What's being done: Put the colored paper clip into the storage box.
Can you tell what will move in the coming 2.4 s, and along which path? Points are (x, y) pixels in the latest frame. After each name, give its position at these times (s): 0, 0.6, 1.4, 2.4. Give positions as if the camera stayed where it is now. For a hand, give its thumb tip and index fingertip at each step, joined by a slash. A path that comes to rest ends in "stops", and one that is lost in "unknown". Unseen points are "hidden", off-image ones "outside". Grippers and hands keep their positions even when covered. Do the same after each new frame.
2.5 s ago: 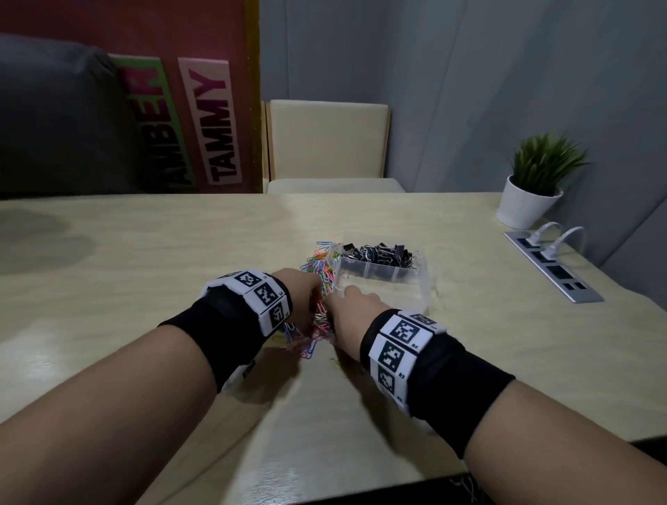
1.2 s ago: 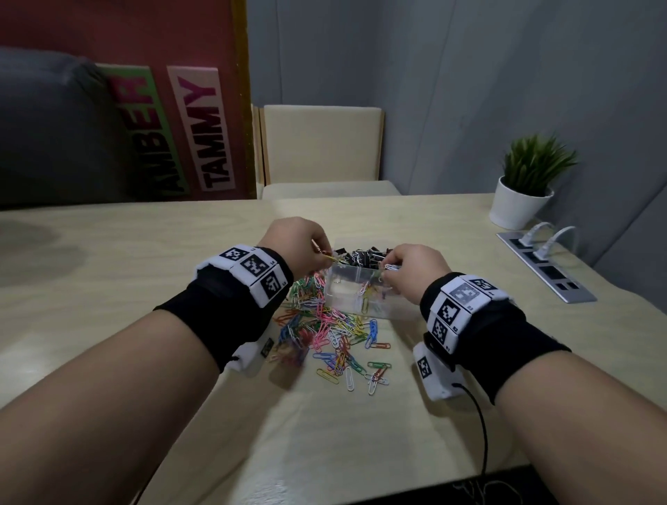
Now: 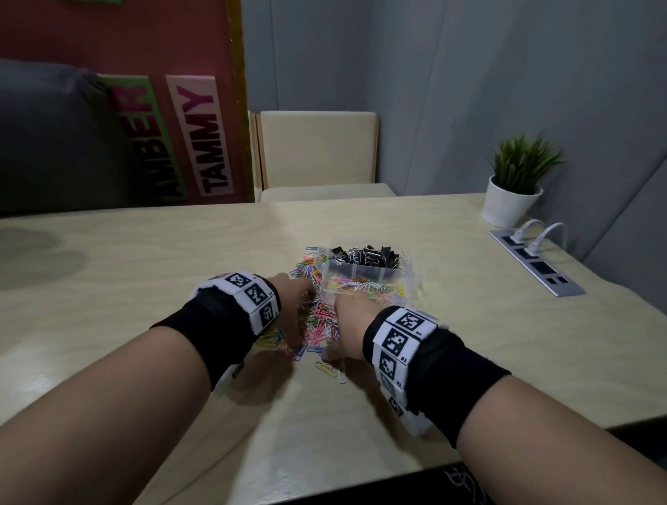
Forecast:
pile of colored paper clips: (318, 315) (330, 328) (328, 331) (319, 331)
left hand: (304, 346)/(311, 291) (307, 328)/(307, 302) (300, 301)/(307, 295) (352, 264)/(353, 248)
right hand: (322, 351)/(342, 312) (365, 289)/(360, 289) (375, 268)/(371, 275) (369, 297)/(370, 298)

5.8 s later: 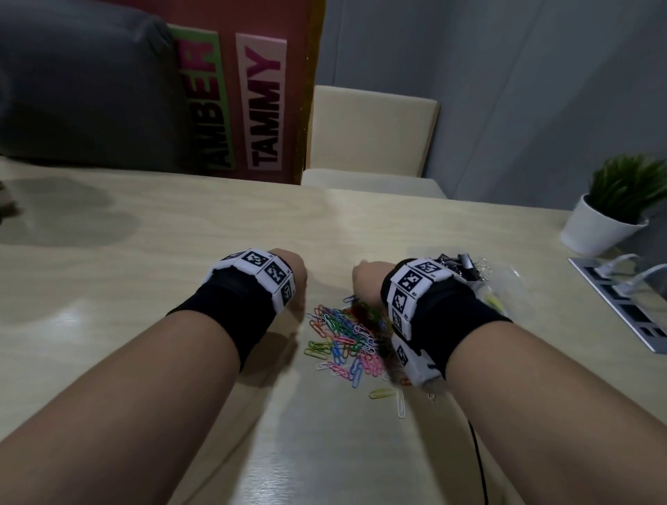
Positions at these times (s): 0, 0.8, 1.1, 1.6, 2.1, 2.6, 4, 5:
clear plastic storage box: (477, 283) (477, 283) (477, 283) (468, 304) (411, 290) (419, 296) stops
pile of colored paper clips: (347, 339) (379, 348) (382, 352) (375, 355) (375, 355) (373, 340) (372, 342) (383, 338)
right hand: (367, 289)/(369, 288) (433, 417)/(466, 402) (408, 373)/(427, 369) (468, 310)/(461, 307) (388, 297)/(383, 288) (387, 342)/(394, 326) (389, 389)/(420, 355) (401, 321)/(405, 320)

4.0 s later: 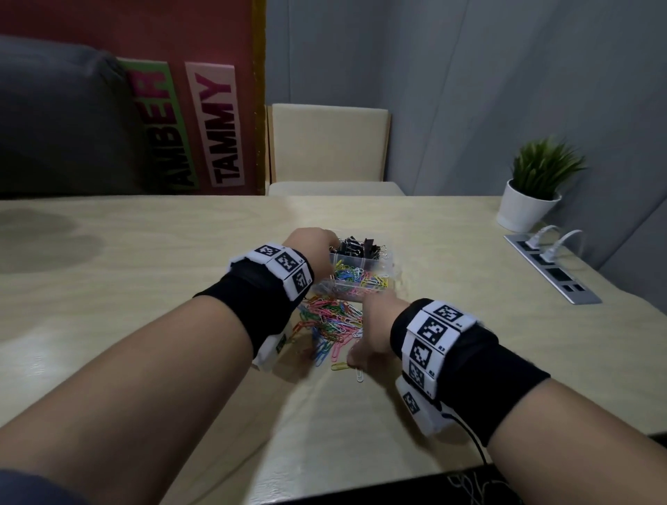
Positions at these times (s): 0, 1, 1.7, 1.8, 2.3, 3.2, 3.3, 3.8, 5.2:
pile of colored paper clips: (331, 322) (341, 318) (329, 317) (329, 317) (314, 317) (341, 325) stops
left hand: (333, 262)/(338, 242) (320, 322)/(313, 308) (331, 264)/(326, 262) (333, 260)/(329, 247) (293, 319)/(288, 309) (325, 317)/(324, 311) (321, 314)/(319, 311) (327, 291)/(327, 288) (303, 349)/(303, 298)
right hand: (349, 359)/(376, 328) (355, 300)/(360, 300) (371, 310)/(387, 322) (365, 324)/(377, 325) (340, 319)/(335, 313) (360, 322)/(354, 316) (367, 315)/(358, 316) (361, 290)/(353, 288) (375, 381)/(393, 365)

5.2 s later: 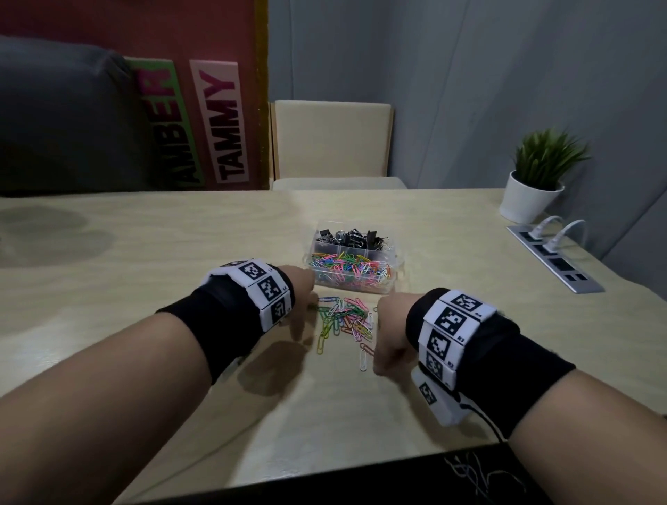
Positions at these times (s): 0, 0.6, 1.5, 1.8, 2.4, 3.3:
pile of colored paper clips: (346, 319) (338, 312) (342, 311) (342, 311) (348, 314) (344, 305)
left hand: (308, 336)/(307, 288) (331, 339)/(322, 300) (325, 255)/(320, 260) (328, 249)/(333, 248) (325, 337)/(321, 302) (330, 307)/(328, 300)
right hand: (378, 367)/(395, 350) (338, 335)/(344, 296) (358, 255)/(356, 250) (369, 250)/(361, 240) (370, 321)/(377, 320) (356, 304)/(347, 292)

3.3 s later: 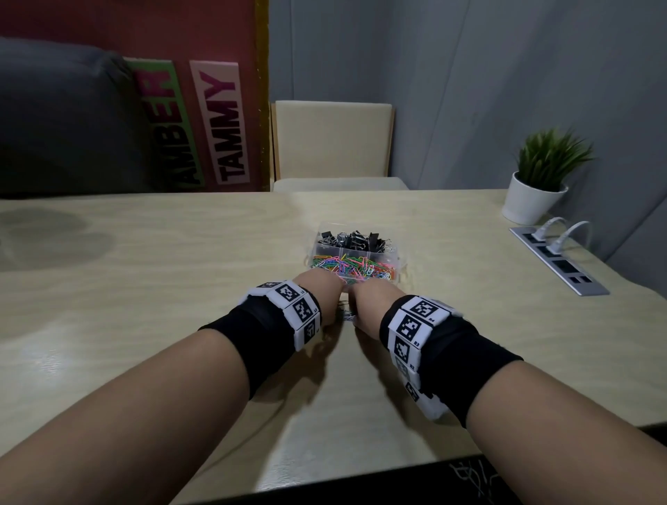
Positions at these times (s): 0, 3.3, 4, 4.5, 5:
pile of colored paper clips: (346, 308) (352, 268) stops
left hand: (332, 311)/(329, 304) (306, 335)/(280, 316) unknown
right hand: (359, 307)/(349, 295) (346, 307)/(355, 314) (359, 330)/(370, 325) (316, 320)/(318, 312) (347, 268)/(337, 270)

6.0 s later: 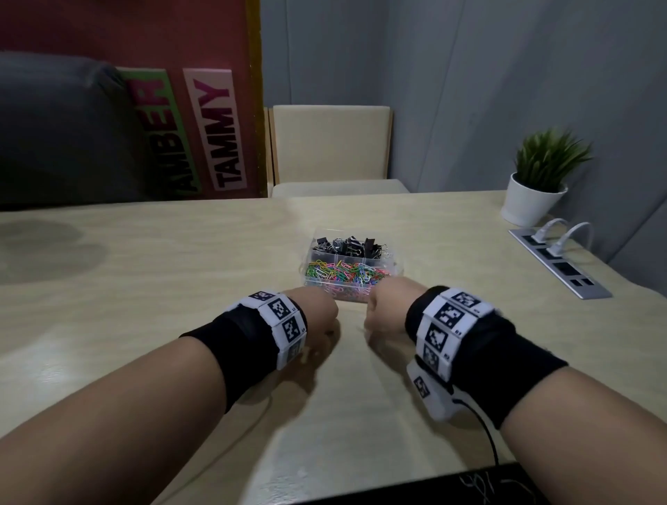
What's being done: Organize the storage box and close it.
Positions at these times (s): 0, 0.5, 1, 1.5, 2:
clear plastic storage box: (348, 268) (354, 267) (337, 317) (329, 319) (333, 221)
left hand: (322, 342)/(312, 333) (326, 267)/(338, 265) (313, 305)/(321, 260) (287, 290)/(274, 269) (281, 200)/(266, 234)
right hand: (367, 320)/(378, 323) (392, 290)/(384, 286) (360, 302)/(341, 311) (381, 310)/(382, 303) (406, 221)/(394, 211)

